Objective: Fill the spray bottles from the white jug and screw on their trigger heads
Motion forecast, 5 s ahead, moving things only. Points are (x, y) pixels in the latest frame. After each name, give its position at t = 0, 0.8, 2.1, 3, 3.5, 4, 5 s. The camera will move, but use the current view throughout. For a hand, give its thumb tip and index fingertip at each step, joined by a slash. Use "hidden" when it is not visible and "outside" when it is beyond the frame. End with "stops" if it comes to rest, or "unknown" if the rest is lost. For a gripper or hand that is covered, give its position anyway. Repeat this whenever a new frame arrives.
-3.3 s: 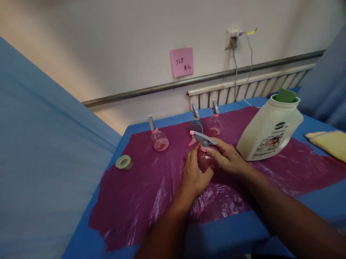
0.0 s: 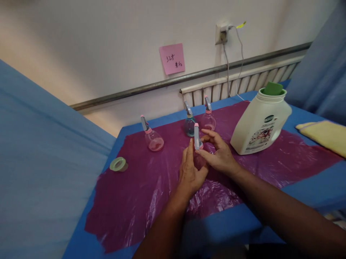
pink spray bottle with trigger head: (199, 154) (199, 154) (200, 155) (201, 154) (200, 154) (173, 136) (172, 135)
left hand: (205, 162)/(192, 140) (208, 162)/(188, 140) (208, 163)/(187, 140) (209, 163)/(188, 141) (189, 160)/(178, 142) (158, 155)/(163, 153) (172, 153)/(175, 152)
right hand: (197, 151)/(201, 130) (198, 151)/(201, 131) (197, 151)/(200, 136) (198, 151)/(195, 145) (192, 150)/(193, 144) (167, 130)/(167, 128) (185, 121)/(188, 115)

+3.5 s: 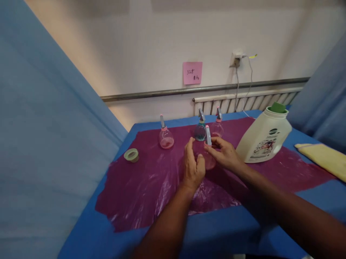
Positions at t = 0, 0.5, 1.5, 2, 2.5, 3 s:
pink spray bottle with trigger head: (209, 154) (184, 136) stops
teal spray bottle: (200, 132) (200, 132) (199, 134) (203, 142) (205, 159) (204, 159)
grey and green trigger head: (201, 116) (201, 116) (200, 117) (204, 122) (207, 140) (204, 142)
left hand: (200, 156)/(193, 139) (174, 147)/(177, 147) (186, 148)/(188, 148) (201, 154)/(193, 144) (211, 161)/(205, 148) (211, 161)/(204, 147)
right hand: (205, 147)/(205, 143) (182, 129)/(181, 128) (198, 124)/(200, 120) (200, 130)/(203, 127) (203, 150)/(206, 144) (205, 151)/(210, 133)

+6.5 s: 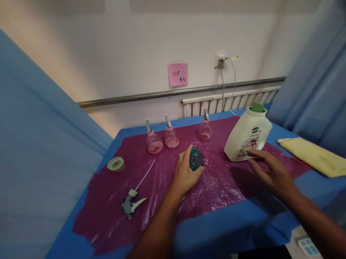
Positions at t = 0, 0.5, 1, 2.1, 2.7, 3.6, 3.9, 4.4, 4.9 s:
white jug with green spout: (249, 136) (248, 136) hidden (249, 146) (251, 142) (251, 139) stops
right hand: (249, 162)/(247, 152) (260, 135)/(262, 132) unknown

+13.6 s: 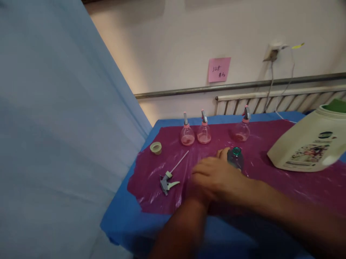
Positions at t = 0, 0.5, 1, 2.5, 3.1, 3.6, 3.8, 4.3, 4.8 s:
grey and green trigger head: (166, 183) (163, 186) (239, 113) (242, 141) (237, 146) (238, 143) (237, 143) (235, 144) (234, 143)

